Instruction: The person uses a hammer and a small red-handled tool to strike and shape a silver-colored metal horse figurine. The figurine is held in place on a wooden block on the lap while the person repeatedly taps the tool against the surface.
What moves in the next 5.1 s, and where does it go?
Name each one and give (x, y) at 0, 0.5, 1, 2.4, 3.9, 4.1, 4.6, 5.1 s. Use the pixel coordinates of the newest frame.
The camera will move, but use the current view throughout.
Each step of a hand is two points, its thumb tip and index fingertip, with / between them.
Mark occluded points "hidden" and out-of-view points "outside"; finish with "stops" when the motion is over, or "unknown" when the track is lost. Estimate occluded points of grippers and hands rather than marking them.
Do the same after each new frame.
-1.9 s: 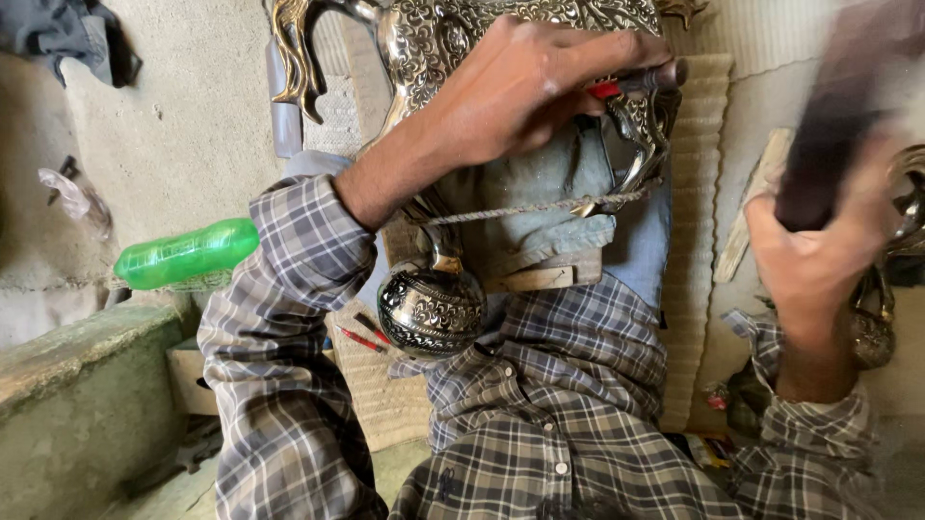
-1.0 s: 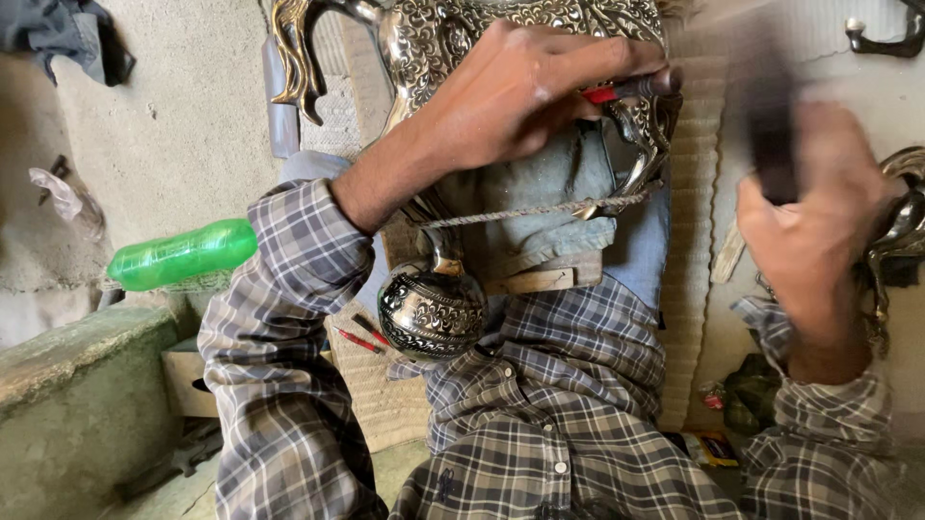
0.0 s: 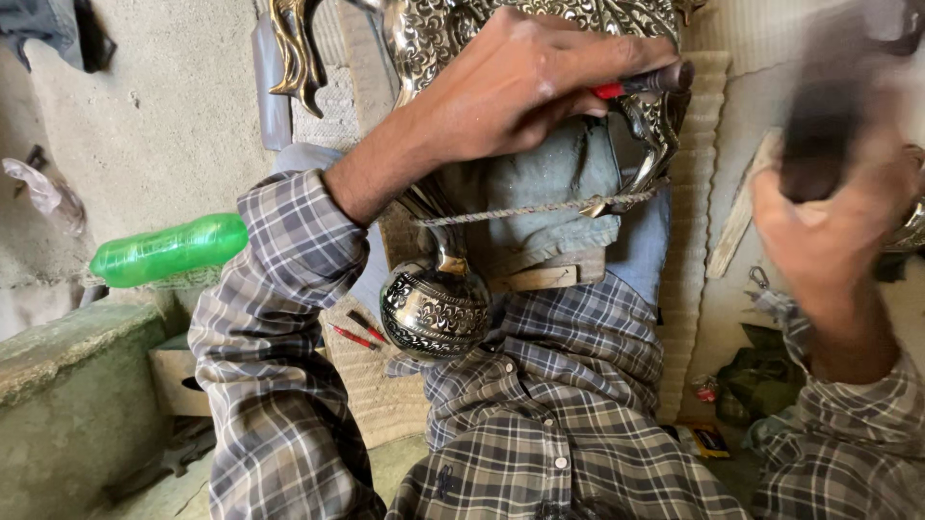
dark wooden mallet: (830, 104) (875, 133) (874, 126) (833, 115) (904, 132) (896, 115) (768, 125) (793, 125)
small red-handled chisel: (640, 82) (638, 88) (638, 95) (636, 99) (634, 108) (633, 112) (612, 115) (621, 122)
left hand: (600, 88)/(665, 44) (594, 89)/(654, 55) (582, 98)/(644, 63) (591, 110)/(657, 70) (595, 121)/(645, 80) (596, 128)/(644, 81) (586, 126)/(636, 88) (594, 125)/(640, 92)
right hand: (767, 140)/(868, 60) (785, 153)/(841, 103) (782, 167)/(860, 103) (784, 162)/(861, 88) (804, 169)/(833, 153) (800, 169)/(850, 118) (822, 171)/(863, 101) (819, 178)/(840, 160)

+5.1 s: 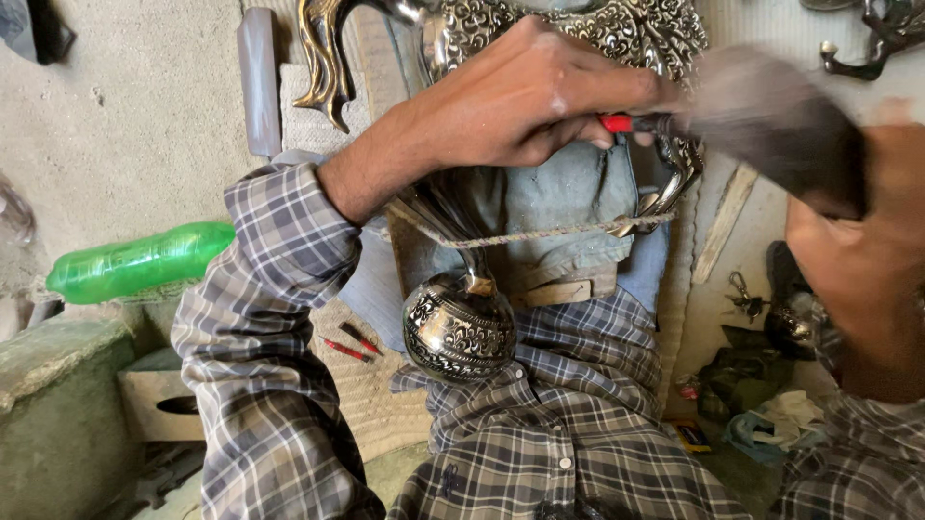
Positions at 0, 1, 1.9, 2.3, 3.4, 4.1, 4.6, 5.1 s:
dark wooden mallet: (781, 130) (766, 151) (773, 157) (780, 164) (792, 167) (904, 198) (903, 207) (895, 203)
small red-handled chisel: (639, 124) (633, 136) (630, 137) (625, 139) (632, 145) (638, 150) (635, 158) (637, 150)
left hand: (610, 126)/(661, 97) (617, 141)/(665, 107) (611, 149)/(645, 112) (600, 144)/(643, 112) (609, 150)/(653, 121) (607, 154)/(648, 122) (596, 152)/(626, 131) (601, 154)/(616, 120)
right hand: (801, 180)/(823, 164) (820, 194)/(852, 153) (814, 200)/(832, 188) (828, 205)/(848, 179) (843, 201)/(862, 193) (852, 203)/(859, 188) (835, 211)/(848, 198) (836, 202)/(854, 194)

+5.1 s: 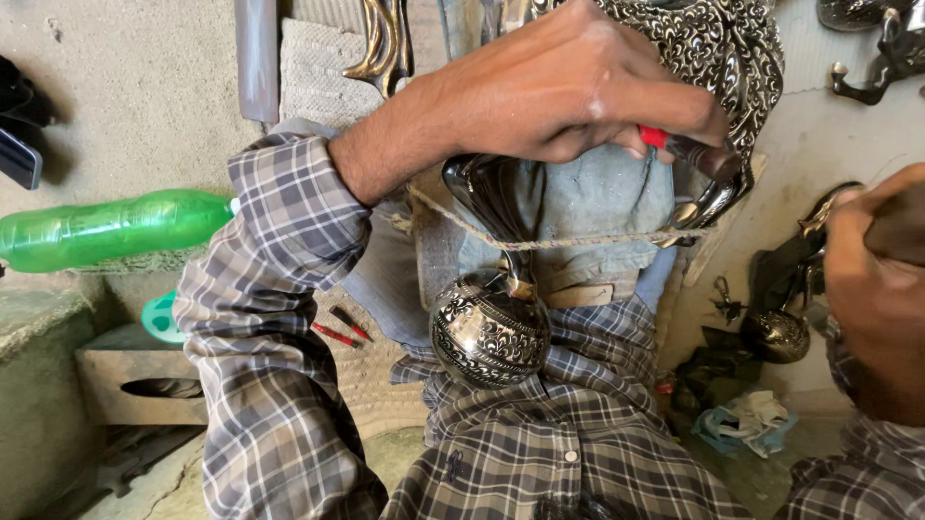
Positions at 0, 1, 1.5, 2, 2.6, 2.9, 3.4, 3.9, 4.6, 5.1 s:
dark wooden mallet: (899, 224) (862, 185) (845, 201) (735, 148) (729, 152) (801, 166) (762, 144) (684, 122) (756, 104) (719, 83)
small red-handled chisel: (689, 150) (691, 146) (662, 131) (638, 130) (617, 128) (622, 115) (607, 116) (581, 109) (590, 94) (588, 87)
left hand: (649, 150)/(671, 116) (643, 144)/(703, 121) (619, 136)/(667, 109) (597, 124)/(660, 108) (568, 123)/(614, 104) (565, 123)/(627, 90) (560, 123)/(607, 91) (539, 106)/(600, 85) (545, 101)/(603, 68) (541, 103)/(602, 53)
right hand: (843, 217)/(861, 212) (807, 210)/(816, 214) (792, 222)/(801, 220) (771, 209)/(793, 176) (753, 194)/(790, 156) (736, 192)/(765, 166) (744, 201)/(791, 134) (750, 183)/(786, 124) (745, 169)/(797, 70) (735, 166)/(798, 71)

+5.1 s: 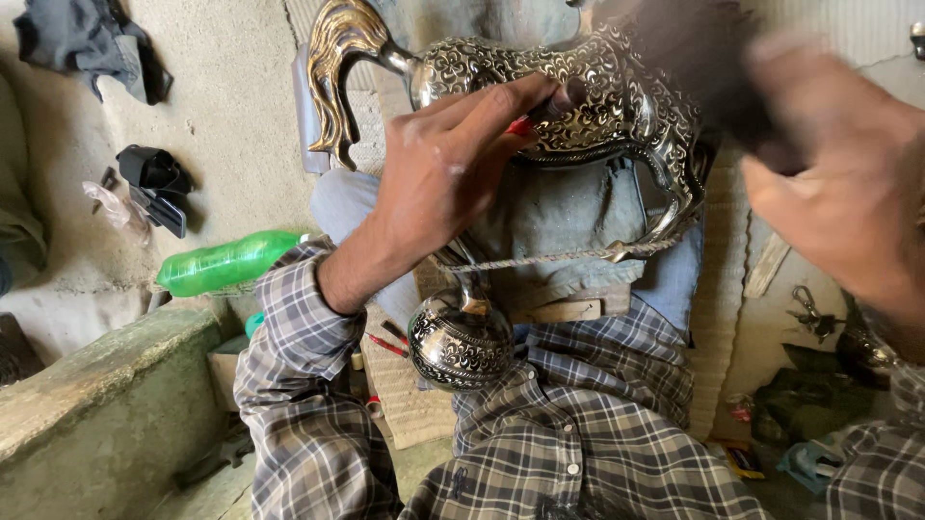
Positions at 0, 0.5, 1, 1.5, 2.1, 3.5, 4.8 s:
dark wooden mallet: (711, 75) (722, 61) (826, 60) (666, 83) (773, 51) (808, 52) (807, 53)
small red-handled chisel: (546, 108) (546, 102) (545, 100) (528, 114) (541, 101) (545, 103) (547, 111)
right hand: (755, 158)/(792, 49) (746, 140)/(780, 24) (762, 139)/(786, 11) (743, 134)/(764, 26) (762, 125)/(802, 33) (745, 136)/(770, 10) (743, 137)/(758, 16)

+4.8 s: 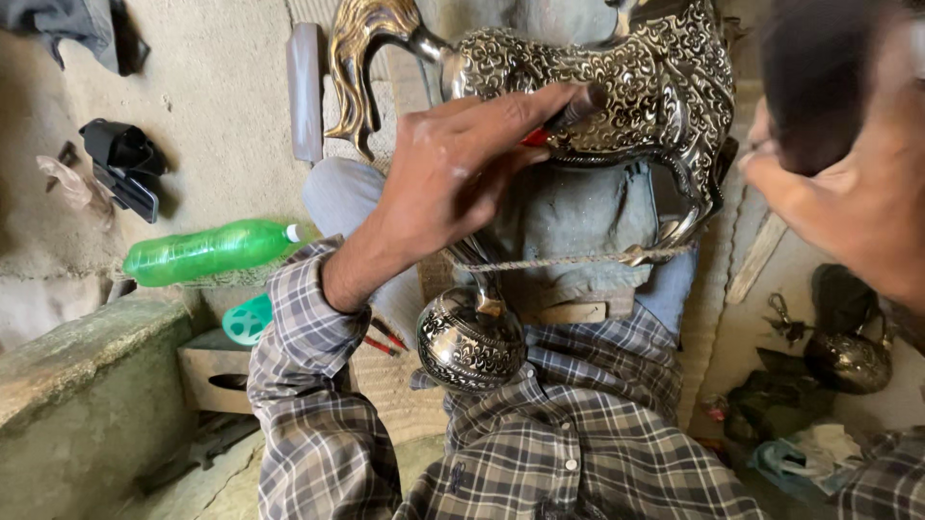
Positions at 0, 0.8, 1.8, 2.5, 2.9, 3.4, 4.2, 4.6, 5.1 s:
dark wooden mallet: (819, 79) (830, 97) (718, 133) (823, 127) (809, 122) (699, 129) (708, 130) (852, 97) (686, 119)
small red-handled chisel: (564, 117) (564, 136) (554, 150) (561, 144) (558, 153) (542, 156) (547, 154) (555, 149) (528, 151)
left hand: (524, 145)/(560, 94) (519, 149)/(563, 114) (515, 154)/(560, 130) (509, 155)/(550, 123) (524, 159)/(553, 133) (524, 160)/(551, 133) (518, 160)/(551, 130) (519, 162)/(545, 130) (522, 165)/(546, 123)
right hand: (748, 154)/(779, 41) (761, 165)/(774, 122) (780, 188)/(809, 93) (786, 183)/(800, 118) (792, 188)/(789, 115) (814, 176)/(801, 95) (785, 191)/(789, 106) (786, 171)/(801, 123) (814, 153)/(774, 76)

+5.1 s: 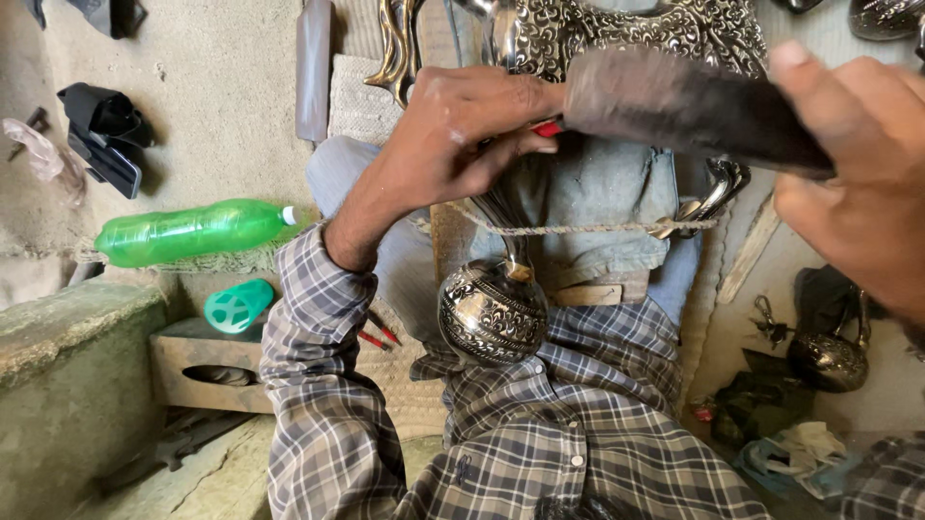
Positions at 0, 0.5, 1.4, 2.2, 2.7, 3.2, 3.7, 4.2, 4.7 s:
dark wooden mallet: (697, 108) (765, 83) (716, 87) (741, 84) (789, 75) (666, 94) (738, 59) (797, 55) (643, 99)
small red-handled chisel: (554, 126) (573, 114) (563, 119) (551, 117) (544, 118) (526, 125) (530, 122) (533, 120) (502, 140)
left hand: (543, 142)/(576, 95) (539, 142)/(573, 94) (534, 141)/(572, 95) (520, 139)/(556, 85) (518, 142)/(546, 89) (513, 144)/(540, 89) (510, 143)/(532, 91) (507, 145)/(531, 97) (496, 148)/(513, 106)
right hand: (809, 145)/(785, 63) (779, 156)/(789, 61) (787, 153)/(804, 108) (757, 150)/(788, 47) (754, 147)/(789, 40) (749, 142)/(751, 30) (772, 138)/(719, 38) (743, 132)/(756, 84) (753, 141)/(728, 42)

